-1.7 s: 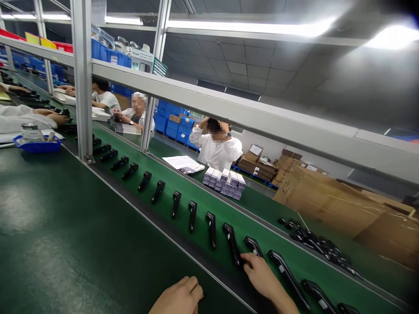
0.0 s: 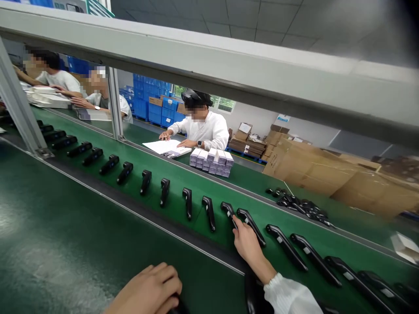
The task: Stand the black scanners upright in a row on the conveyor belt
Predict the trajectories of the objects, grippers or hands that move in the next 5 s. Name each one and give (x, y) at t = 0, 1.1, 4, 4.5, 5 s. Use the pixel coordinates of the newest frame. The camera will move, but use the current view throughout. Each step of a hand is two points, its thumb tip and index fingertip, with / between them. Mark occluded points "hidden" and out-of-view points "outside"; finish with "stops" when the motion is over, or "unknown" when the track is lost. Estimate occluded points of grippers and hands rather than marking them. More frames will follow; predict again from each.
black battery cover: hidden hidden (315, 286) (279, 244) (270, 230)
right hand: (238, 228)/(234, 214) (240, 239)/(236, 234) (311, 285)/(297, 268) (284, 252)/(281, 247) (269, 233)/(267, 224)

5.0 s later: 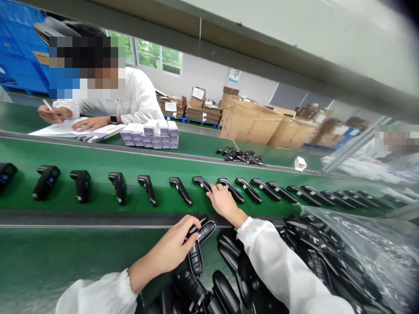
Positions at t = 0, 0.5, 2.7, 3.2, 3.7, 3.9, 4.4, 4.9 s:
black battery cover: hidden hidden hidden hidden hidden (179, 234) (196, 198) hidden
left hand: (196, 232)/(200, 233) (187, 239)/(193, 238) (180, 232)/(184, 228) unknown
right hand: (209, 194)/(208, 186) (203, 229)/(197, 230) unknown

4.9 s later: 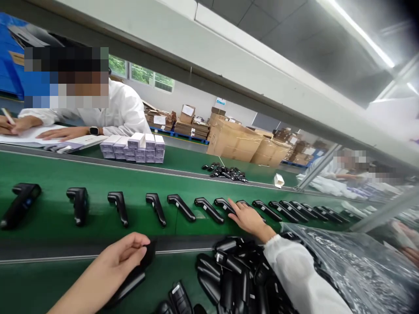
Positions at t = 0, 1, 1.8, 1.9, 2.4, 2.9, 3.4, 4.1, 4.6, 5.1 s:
black battery cover: (148, 254) (186, 220) hidden hidden hidden hidden hidden hidden hidden hidden
black battery cover: hidden hidden (153, 257) (166, 233) (178, 213) hidden hidden hidden hidden hidden
black battery cover: hidden hidden hidden hidden (166, 279) (146, 250) (174, 212) hidden hidden hidden
black battery cover: hidden hidden hidden hidden hidden hidden (171, 305) (169, 268) hidden hidden
left hand: (148, 246)/(146, 247) (122, 301)/(152, 270) (155, 243)/(148, 257) (160, 249)/(161, 243) (153, 292)/(165, 288) (140, 262)/(148, 251) (161, 307)/(176, 304) (165, 270)/(173, 264) (245, 242)/(238, 233) (236, 257)/(232, 251)
right hand: (229, 214)/(227, 200) (183, 225)/(185, 219) (156, 255)/(157, 242) (165, 236)/(166, 232) (178, 219)/(180, 211) (149, 263)/(142, 249) (172, 220)/(174, 203) (213, 206)/(214, 194) (255, 213)/(257, 212) (261, 225)/(256, 222)

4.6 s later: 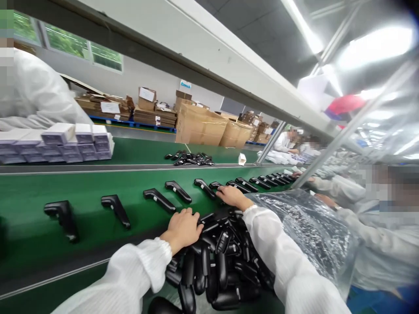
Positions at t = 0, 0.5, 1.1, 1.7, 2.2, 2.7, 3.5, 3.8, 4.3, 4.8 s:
black battery cover: hidden (220, 202) (151, 218) (159, 203) hidden hidden hidden hidden hidden hidden
black battery cover: hidden hidden (122, 249) (112, 248) (136, 220) hidden hidden hidden hidden hidden
black battery cover: hidden hidden hidden (92, 282) (111, 249) (132, 242) (172, 198) hidden hidden hidden
black battery cover: hidden hidden hidden hidden hidden hidden (138, 255) (133, 255) (133, 253) (168, 219)
left hand: (202, 224)/(198, 218) (192, 241)/(190, 236) (138, 240)/(136, 245) (116, 238)/(115, 242) (128, 238)/(126, 237) (130, 250)/(130, 252) (128, 272)/(148, 249) (124, 275)/(144, 256) (129, 264)/(140, 256) (168, 219)/(167, 219)
right hand: (215, 195)/(218, 194) (219, 204)/(215, 203) (153, 220)/(152, 217) (159, 209)/(158, 197) (135, 218)/(137, 214) (133, 247)/(135, 238) (169, 205)/(169, 194) (248, 162)/(228, 168) (204, 194)/(204, 184) (175, 216)/(172, 205)

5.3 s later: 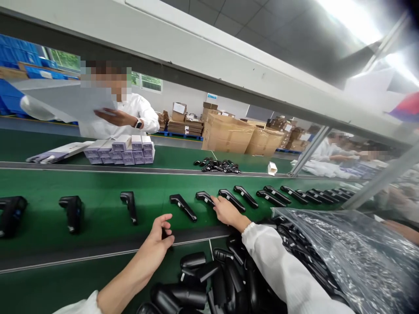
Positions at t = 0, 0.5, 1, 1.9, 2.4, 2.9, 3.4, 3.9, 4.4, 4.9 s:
black battery cover: (164, 232) (187, 232) (210, 212) hidden hidden hidden hidden hidden hidden hidden
black battery cover: hidden hidden hidden (164, 253) (188, 236) (193, 237) (216, 212) hidden hidden hidden
black battery cover: hidden hidden hidden hidden hidden hidden (166, 236) (168, 230) (201, 209) (200, 207)
left hand: (174, 233)/(171, 216) (190, 219)/(191, 224) (188, 268)/(197, 262) (170, 253)/(180, 243) (186, 242)/(187, 228) (187, 246)/(189, 237) (173, 236)/(175, 224) (172, 225)/(172, 222) (189, 273)/(199, 267) (172, 234)/(176, 233)
right hand: (216, 208)/(211, 197) (194, 233)/(190, 216) (210, 215)/(208, 205) (221, 255)/(210, 247) (191, 239)/(190, 233) (193, 245)/(191, 224) (219, 217)/(216, 203) (197, 209)/(199, 196) (197, 213)/(195, 205) (196, 205)/(198, 199)

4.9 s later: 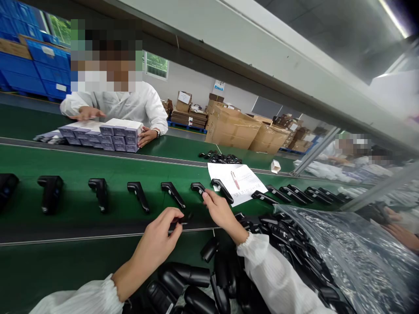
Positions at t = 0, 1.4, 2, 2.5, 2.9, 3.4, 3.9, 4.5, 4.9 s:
black battery cover: (179, 222) (182, 209) (189, 203) hidden hidden hidden hidden hidden hidden
black battery cover: hidden hidden hidden (165, 233) (173, 236) (194, 196) (198, 195) hidden hidden
black battery cover: hidden hidden hidden hidden (157, 255) (164, 252) (170, 219) (184, 200) (188, 196)
black battery cover: hidden hidden hidden hidden (157, 261) (157, 261) (157, 261) (158, 254) (160, 233)
left hand: (181, 219)/(184, 218) (177, 235)/(186, 215) (156, 285)/(165, 277) (161, 259)/(168, 241) (156, 239)/(158, 243) (166, 247)/(172, 224) (167, 225)/(165, 222) (160, 259)/(165, 246) (165, 230)/(161, 229)
right hand: (202, 193)/(204, 188) (177, 215)/(173, 210) (190, 204)/(186, 194) (176, 214)/(168, 211) (173, 245)/(164, 235) (193, 199)/(193, 193) (199, 198)/(198, 189) (185, 204)/(180, 195) (187, 200)/(189, 192)

